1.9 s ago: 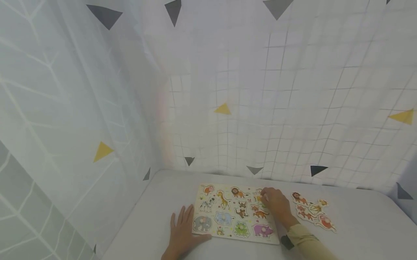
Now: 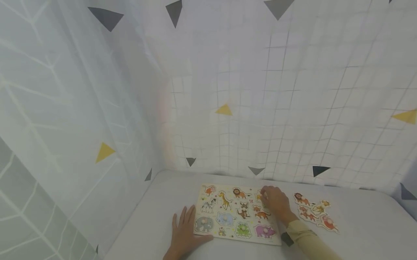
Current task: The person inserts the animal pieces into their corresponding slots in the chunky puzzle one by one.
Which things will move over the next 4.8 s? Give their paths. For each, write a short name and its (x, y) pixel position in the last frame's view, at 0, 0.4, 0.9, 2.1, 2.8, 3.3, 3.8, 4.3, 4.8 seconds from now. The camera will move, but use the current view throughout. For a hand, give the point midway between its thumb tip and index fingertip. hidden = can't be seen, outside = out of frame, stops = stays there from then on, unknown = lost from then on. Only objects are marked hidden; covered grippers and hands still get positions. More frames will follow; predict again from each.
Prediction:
lion puzzle piece: (302, 199) (302, 199) (302, 199) (302, 199) (301, 199) (300, 199) (300, 196) (290, 193) (278, 191)
right hand: (266, 196) (266, 197) (268, 196) (314, 204) (309, 199) (308, 200) (307, 198) (297, 195) (284, 193)

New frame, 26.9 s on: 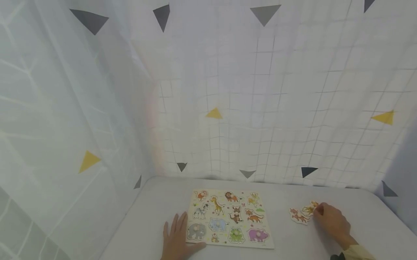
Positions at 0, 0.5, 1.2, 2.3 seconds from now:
right hand: (324, 215) (319, 213) (318, 209) unknown

